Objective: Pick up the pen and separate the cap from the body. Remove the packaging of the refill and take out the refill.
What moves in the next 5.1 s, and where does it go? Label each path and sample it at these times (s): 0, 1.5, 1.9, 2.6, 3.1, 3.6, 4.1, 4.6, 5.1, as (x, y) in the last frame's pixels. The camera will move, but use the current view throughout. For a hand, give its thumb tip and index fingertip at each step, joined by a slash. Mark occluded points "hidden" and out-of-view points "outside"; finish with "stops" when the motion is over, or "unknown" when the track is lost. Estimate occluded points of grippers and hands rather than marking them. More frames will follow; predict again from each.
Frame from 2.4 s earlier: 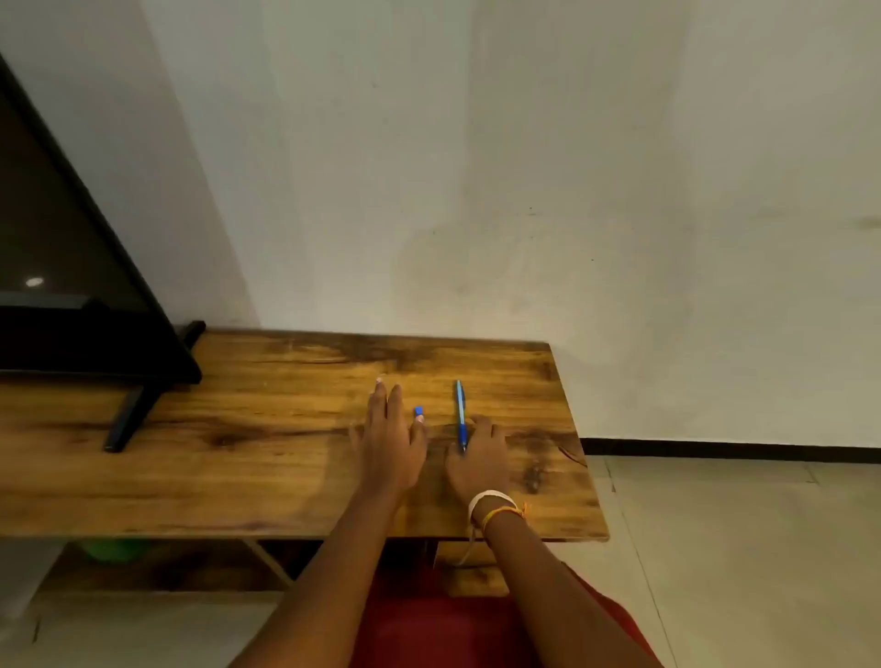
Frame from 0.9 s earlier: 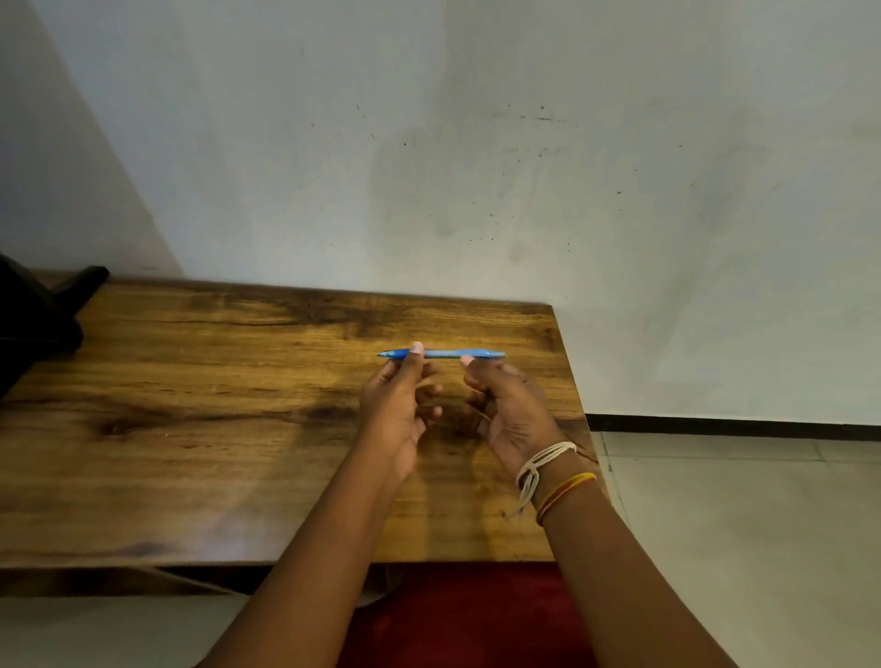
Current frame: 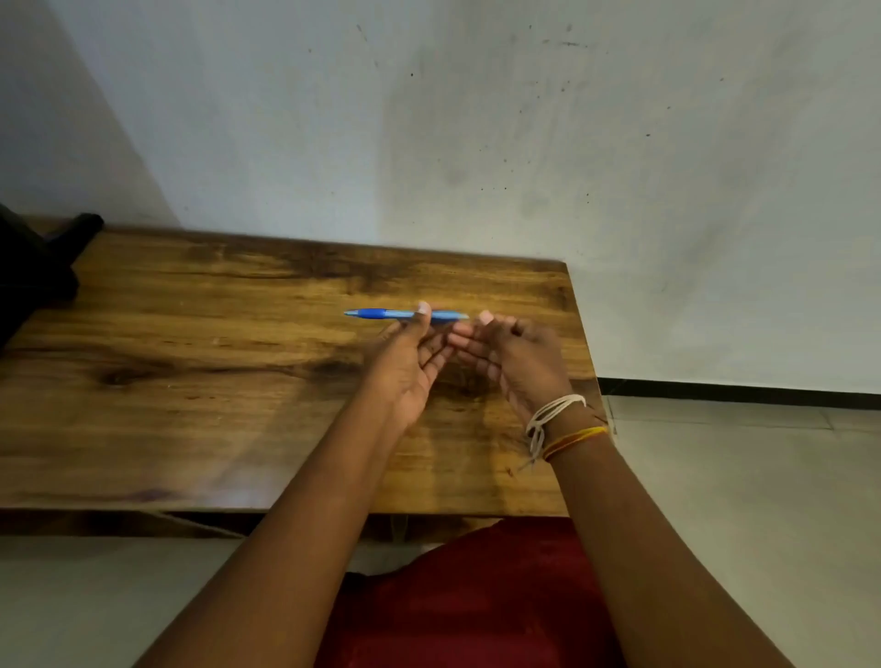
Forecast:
blue mechanical pen: (406, 315) (399, 325) (407, 326) (447, 338) (448, 342) (452, 340) (485, 315) (540, 323) (534, 322)
tiny white pen plug: (465, 317) (456, 333) (465, 337) (561, 364) stops
left hand: (430, 306)/(440, 307) (428, 319)/(433, 321) (432, 320)/(437, 323) (477, 335)/(484, 338) (477, 338)/(484, 342) (479, 337)/(485, 346) (490, 335)/(493, 342) (451, 339)/(459, 340) (406, 355)/(377, 346)
right hand: (482, 315)/(471, 317) (467, 343)/(460, 335) (467, 338)/(464, 336) (560, 359)/(565, 356) (568, 368)/(565, 356) (520, 347)/(516, 342) (523, 345)/(526, 338) (568, 334)/(570, 334) (520, 327)/(512, 328)

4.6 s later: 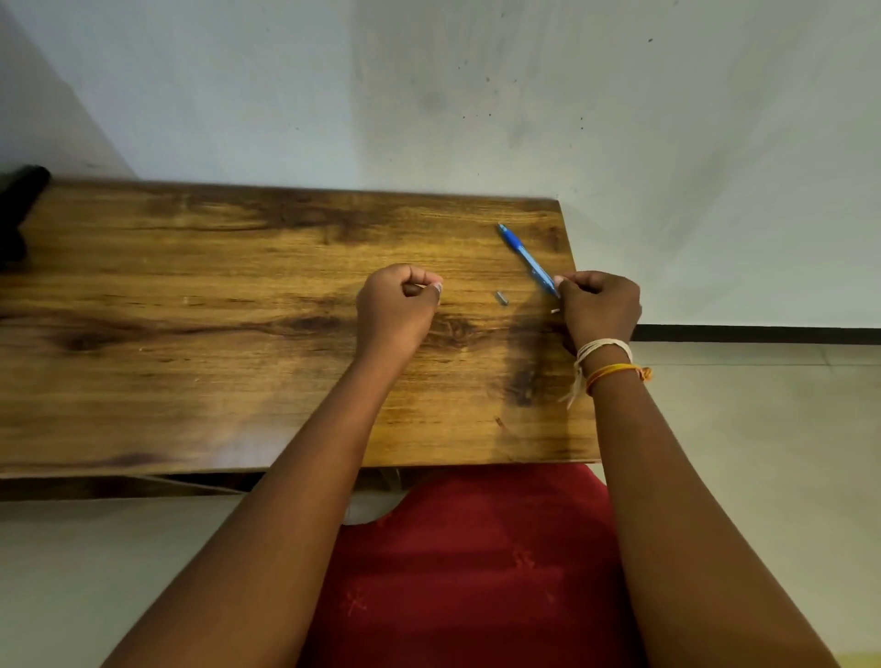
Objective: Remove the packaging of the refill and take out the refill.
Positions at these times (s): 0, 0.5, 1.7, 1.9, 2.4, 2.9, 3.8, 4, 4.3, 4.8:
translucent purple refill case: hidden hidden (353, 278) (344, 272) (326, 285) (319, 283) (339, 267) (333, 265) (331, 267) (359, 263)
small blue refill case lid: hidden hidden (387, 286) (378, 279) hidden hidden (413, 282) stops
left hand: (434, 282)/(442, 282) (388, 301)/(356, 293) (357, 262)/(358, 264) (346, 255)/(357, 262) (327, 271)/(340, 271) (321, 268)/(334, 271) (346, 254)/(349, 262) (337, 250)/(340, 253) (335, 251)/(338, 255) (370, 254)/(368, 243)
right hand: (559, 271)/(562, 272) (507, 265)/(499, 266) (379, 291)/(387, 289) (375, 281)/(377, 281) (385, 286)/(387, 289) (413, 277)/(421, 290) (383, 303)/(360, 285) (378, 302)/(362, 287) (373, 300)/(362, 285) (377, 310)/(357, 285)

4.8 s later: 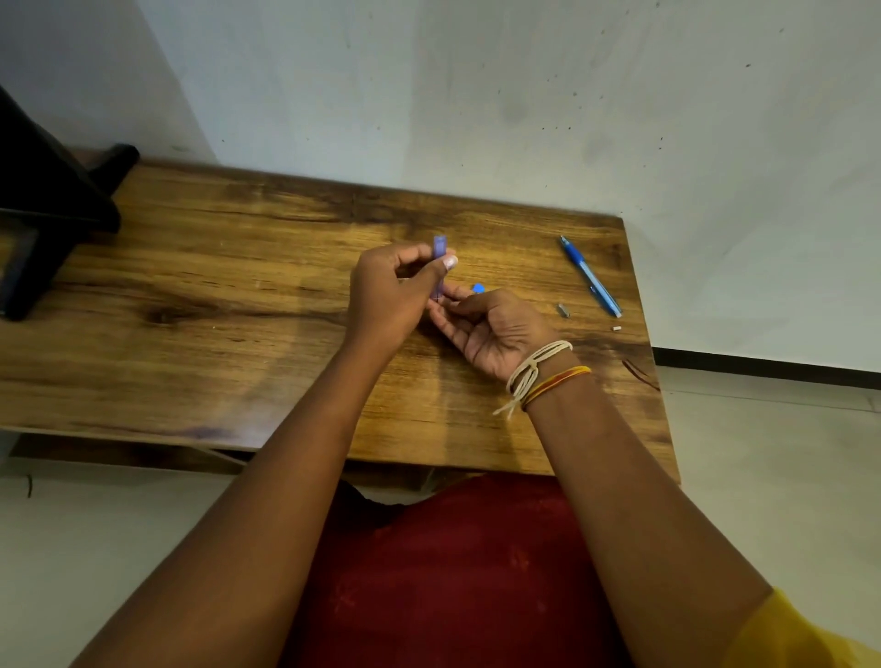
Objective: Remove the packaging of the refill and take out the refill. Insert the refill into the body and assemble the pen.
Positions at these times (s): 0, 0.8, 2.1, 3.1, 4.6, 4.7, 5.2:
blue mechanical pen: (591, 277) (591, 277) (591, 277) (565, 271) (414, 251) (415, 251) (431, 251)
translucent purple refill case: (439, 266) (399, 271) (433, 319) stops
thin lead refill: (447, 294) (455, 299) hidden hidden (462, 265) (461, 265) hidden
left hand: (448, 258)/(445, 247) (399, 250)/(388, 259) (577, 293)/(578, 306) (567, 254)/(560, 270) (407, 235)/(424, 248) (410, 235)/(425, 246) (432, 236)/(445, 245)
right hand: (446, 313)/(429, 286) (458, 300)/(458, 289) (645, 299)/(647, 292) (636, 291)/(635, 281) (464, 269)/(489, 223) (464, 269)/(489, 224) (474, 272)/(492, 220)

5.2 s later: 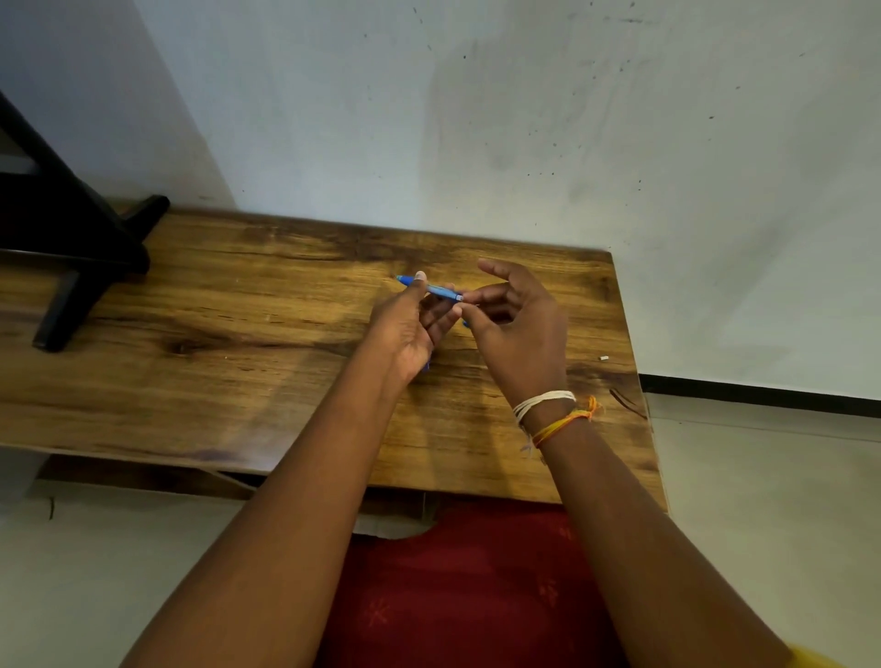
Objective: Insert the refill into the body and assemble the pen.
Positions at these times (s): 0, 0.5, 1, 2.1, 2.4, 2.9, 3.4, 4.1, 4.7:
blue mechanical pen: (427, 287) (446, 294) (484, 295) (489, 297) (479, 296) (476, 297) stops
tiny white pen plug: (604, 357) (604, 357) hidden (537, 314) (525, 310) (522, 309) (522, 309) (530, 321) hidden
left hand: (427, 273)/(440, 281) (443, 278)/(460, 293) (490, 287)/(495, 292) (496, 293)/(495, 295) (488, 292)/(488, 296) (484, 292)/(483, 295) (484, 295)/(482, 296) (486, 296)/(470, 289) (483, 300)/(470, 294)
right hand: (463, 306)/(479, 259) (507, 303)/(507, 275) (609, 334)/(601, 326) (544, 314)/(544, 310) (531, 314)/(530, 306) (528, 311)/(529, 303) (525, 315)/(527, 306) (532, 322)/(527, 312) (526, 324)/(522, 314)

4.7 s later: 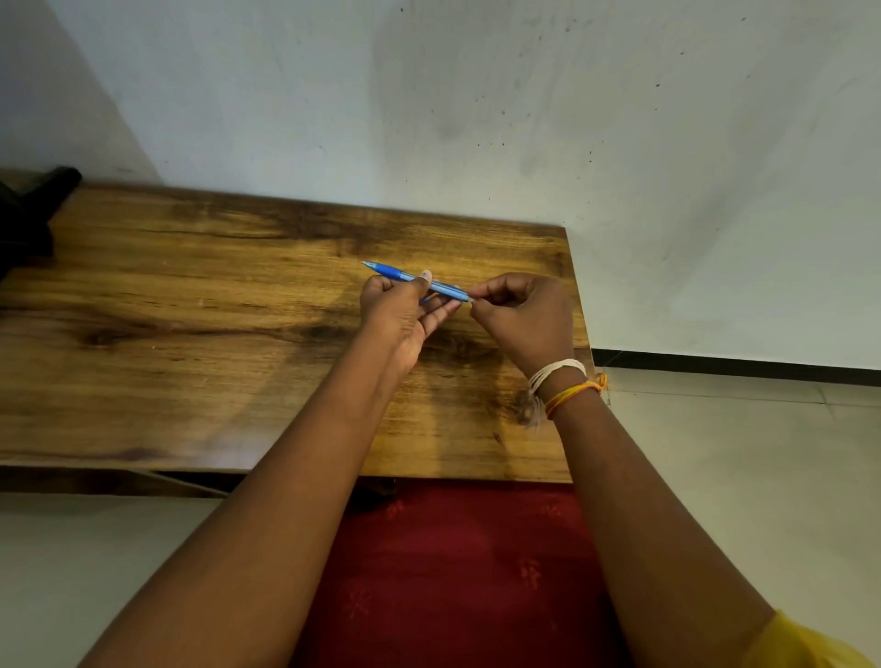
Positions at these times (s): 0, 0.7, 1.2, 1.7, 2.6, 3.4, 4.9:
left hand: (430, 277)/(418, 272) (434, 277)/(432, 275) (434, 276)/(430, 271) (440, 278)/(437, 275) (433, 276)/(425, 273) (418, 274)/(410, 272) (432, 273)/(427, 265)
right hand: (473, 302)/(468, 291) (477, 294)/(472, 287) (474, 294)/(470, 283) (479, 296)/(480, 283) (508, 319)/(511, 317) (477, 299)/(469, 285) (469, 291)/(473, 286)

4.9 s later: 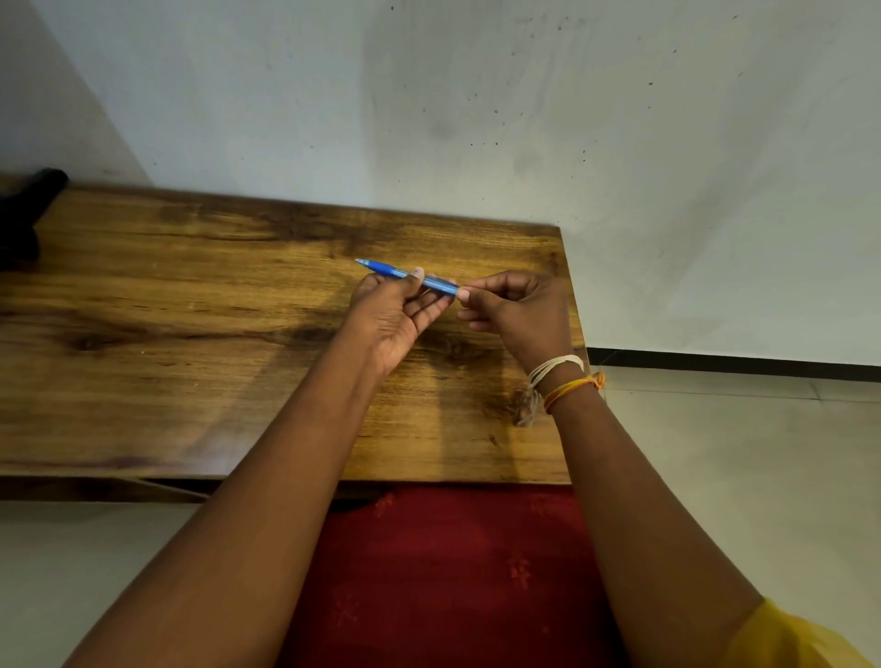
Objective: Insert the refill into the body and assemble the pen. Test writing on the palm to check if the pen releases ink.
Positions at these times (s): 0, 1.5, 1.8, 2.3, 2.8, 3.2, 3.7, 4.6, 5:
blue mechanical pen: (410, 278) (510, 272) (511, 279) (517, 276) (521, 269) (513, 274) (513, 270) (509, 274) (507, 276)
small translucent pen cap: (463, 293) (563, 234) (553, 230) (560, 228) (566, 219) hidden hidden hidden hidden
left hand: (423, 275)/(418, 267) (358, 260)/(358, 263) (358, 271)/(361, 272) (375, 276)/(378, 277) (399, 282)/(406, 284) (429, 282)/(447, 299) (432, 282)/(458, 309) stops
right hand: (460, 293)/(464, 288) (542, 237)/(524, 244) (540, 242)/(516, 235) (565, 219)/(537, 259) (568, 211)/(531, 255) (536, 208)/(505, 258) (533, 206)/(501, 256) (532, 206)/(500, 261) (532, 207)/(503, 263)

